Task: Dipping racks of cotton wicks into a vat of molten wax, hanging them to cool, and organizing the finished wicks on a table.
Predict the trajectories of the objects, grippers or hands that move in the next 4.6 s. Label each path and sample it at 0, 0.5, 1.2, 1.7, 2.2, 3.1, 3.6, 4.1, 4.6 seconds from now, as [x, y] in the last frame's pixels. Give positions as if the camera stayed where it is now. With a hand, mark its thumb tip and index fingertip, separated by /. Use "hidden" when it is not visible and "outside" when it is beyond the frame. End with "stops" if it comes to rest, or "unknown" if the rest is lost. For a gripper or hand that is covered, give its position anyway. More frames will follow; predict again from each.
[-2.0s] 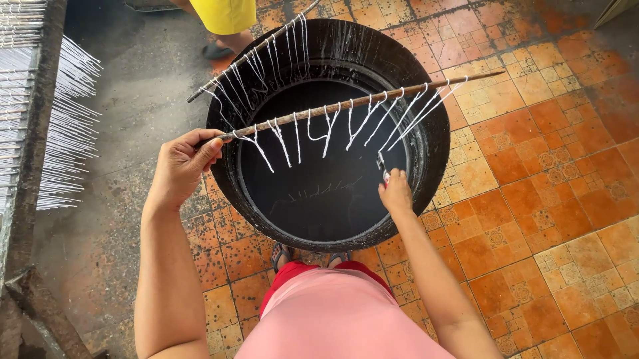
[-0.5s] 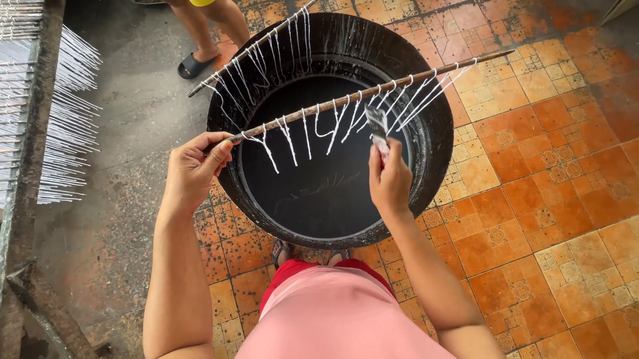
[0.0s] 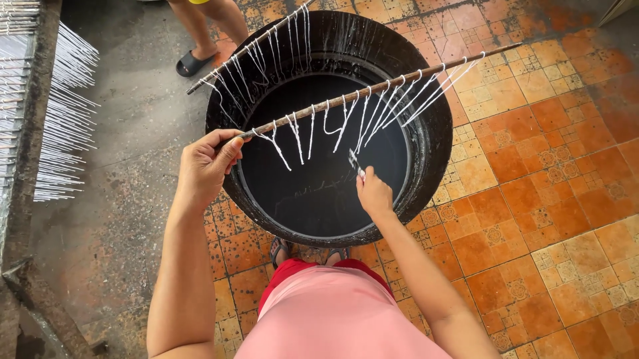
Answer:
wooden rod with white wicks: [377, 89] [379, 92] [380, 93] [382, 93] [382, 92] [394, 90] [389, 96] [397, 97] [400, 98]
metal scraper with red and wooden handle: [360, 173] [359, 148] [355, 191] [356, 155] [351, 193] [344, 194] [336, 159] [323, 173] [339, 217]
left hand: [237, 138]/[243, 138] [244, 141]/[249, 140] [243, 141]/[250, 139] [246, 145]/[252, 141] [246, 142]/[253, 140] [258, 141]/[263, 138] [261, 148]/[266, 147] [264, 151]/[269, 150] [264, 153]/[270, 150]
right hand: [359, 178]/[366, 177] [354, 153]/[361, 150] [351, 197]/[362, 195] [353, 161]/[360, 159] [349, 200]/[359, 197] [340, 200]/[351, 197] [332, 164]/[339, 157] [320, 178]/[331, 178] [336, 234]/[345, 225]

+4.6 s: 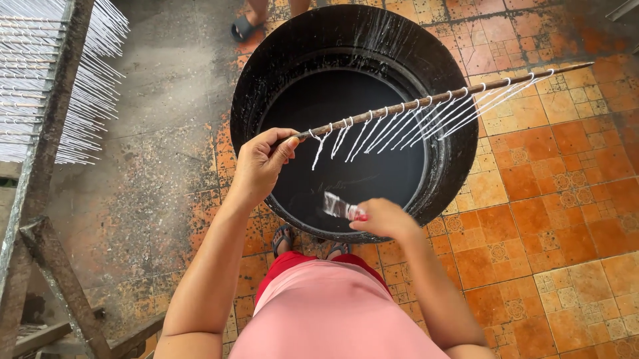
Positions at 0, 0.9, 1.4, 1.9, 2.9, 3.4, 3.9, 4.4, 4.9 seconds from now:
wooden rod with white wicks: [439, 98] [435, 101] [429, 92] [438, 83] [444, 81] [442, 91] [441, 96] [434, 88] [413, 57]
metal scraper with red and wooden handle: [354, 212] [384, 145] [380, 161] [339, 163] [384, 162] [360, 152] [370, 152] [416, 167] [367, 157]
left hand: [294, 138]/[300, 136] [301, 133]/[305, 134] [301, 129]/[305, 128] [300, 123]/[306, 123] [303, 122]/[309, 121] [302, 127]/[306, 126] [298, 134]/[303, 132] [287, 132]/[294, 131] [257, 129]/[265, 127]
right hand: [350, 229]/[359, 221] [366, 155]/[372, 165] [360, 160]/[362, 167] [337, 170]/[344, 169] [362, 158]/[366, 162] [339, 148]/[344, 138] [354, 148]/[358, 143] [413, 161]/[416, 153] [363, 160]/[369, 156]

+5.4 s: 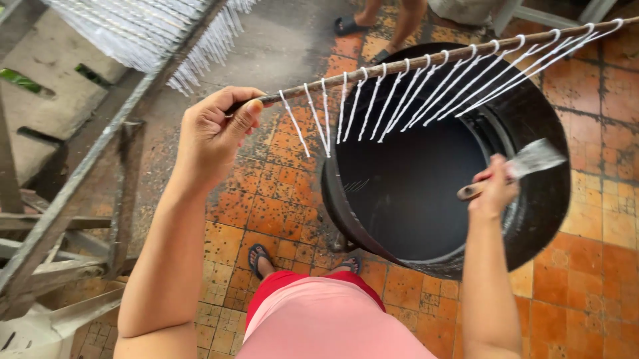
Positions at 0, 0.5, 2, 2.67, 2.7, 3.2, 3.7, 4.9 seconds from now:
wooden rod with white wicks: [444, 57] [163, 38] [2, 38] [87, 47] [88, 47] [100, 37] [103, 36] [100, 31]
metal scraper with red and wooden handle: [507, 173] [284, 89] outside [162, 70] [163, 70] [160, 69] [161, 65] [263, 142]
left hand: [255, 104]/[262, 101] outside outside outside outside outside outside [267, 146]/[266, 154]
right hand: [494, 159]/[493, 165] [278, 88]/[296, 67] outside [153, 61]/[160, 63] [154, 62]/[160, 63] [153, 61]/[159, 61] [153, 58]/[159, 57] [269, 146]/[290, 133]

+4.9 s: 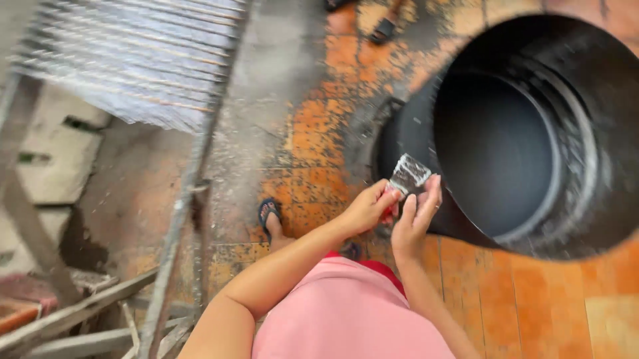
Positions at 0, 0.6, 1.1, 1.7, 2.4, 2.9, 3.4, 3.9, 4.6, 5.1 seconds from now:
metal scraper with red and wooden handle: [395, 190] [449, 221] [415, 229] [437, 219] [402, 210] [431, 195] [475, 178] [617, 329] outside outside
left hand: [397, 192]/[396, 201] [457, 223]/[450, 234] [427, 235]/[423, 246] [445, 230]/[453, 222] [424, 221]/[424, 194] [460, 196]/[464, 178] [515, 167]/[525, 173] outside outside outside
right hand: [413, 197]/[436, 179] [462, 235]/[469, 213] [436, 246]/[446, 225] [446, 230]/[455, 211] [455, 204]/[464, 189] [504, 224]/[504, 213] [546, 239]/[556, 227] outside outside outside

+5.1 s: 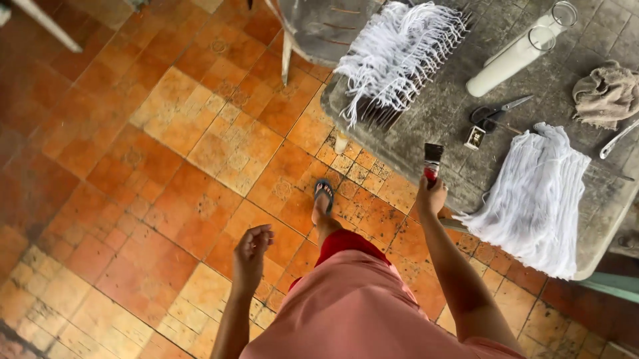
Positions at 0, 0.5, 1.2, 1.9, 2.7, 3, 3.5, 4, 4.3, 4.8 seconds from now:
metal scraper with red and wooden handle: [430, 174] [438, 135] stops
wooden rod with white wicks: hidden hidden hidden hidden [438, 67] [438, 67] [438, 67] [437, 71] [443, 64] [465, 35]
left hand: [265, 237]/[268, 228] [277, 62]/[282, 64] [381, 26]/[384, 30] [423, 24]/[418, 28] outside [483, 7]/[486, 8] [482, 13]/[481, 11] [481, 19]/[479, 17] [488, 15]/[486, 8] outside
right hand: [426, 179]/[428, 184] [421, 118]/[446, 112] [377, 69]/[389, 71] [401, 34]/[410, 35] [405, 104]/[404, 106] [392, 127]/[389, 133] [387, 134]/[385, 140] [389, 138]/[384, 140] [396, 127]/[392, 130] [413, 104]/[405, 112]

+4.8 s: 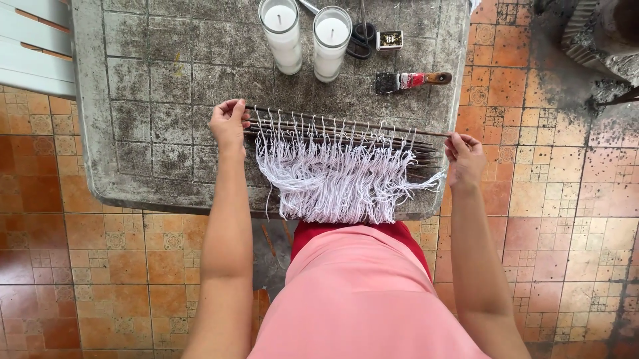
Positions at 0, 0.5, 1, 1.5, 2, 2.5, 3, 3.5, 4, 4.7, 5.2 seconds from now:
wooden rod with white wicks: [345, 122] [370, 180] [408, 271] [427, 322] [431, 337] outside [431, 356] [401, 316] [374, 349] [337, 154] [336, 151]
left hand: [242, 102]/[236, 103] [221, 167]/[224, 161] [228, 265]/[233, 253] [237, 306]/[241, 289] [239, 306]/[243, 293] [285, 331]/[274, 327] [272, 350]/[245, 330] [222, 357]/[238, 347] [189, 335]/[205, 326] [247, 136]/[232, 132] [247, 133]/[241, 132]
right hand: [454, 133]/[462, 136] [499, 192]/[499, 176] [530, 271]/[528, 266] [487, 321]/[496, 326] [471, 340]/[482, 343] outside [466, 350]/[470, 350] outside [526, 348]/[515, 328] [427, 161]/[445, 155] [429, 156]/[440, 155]

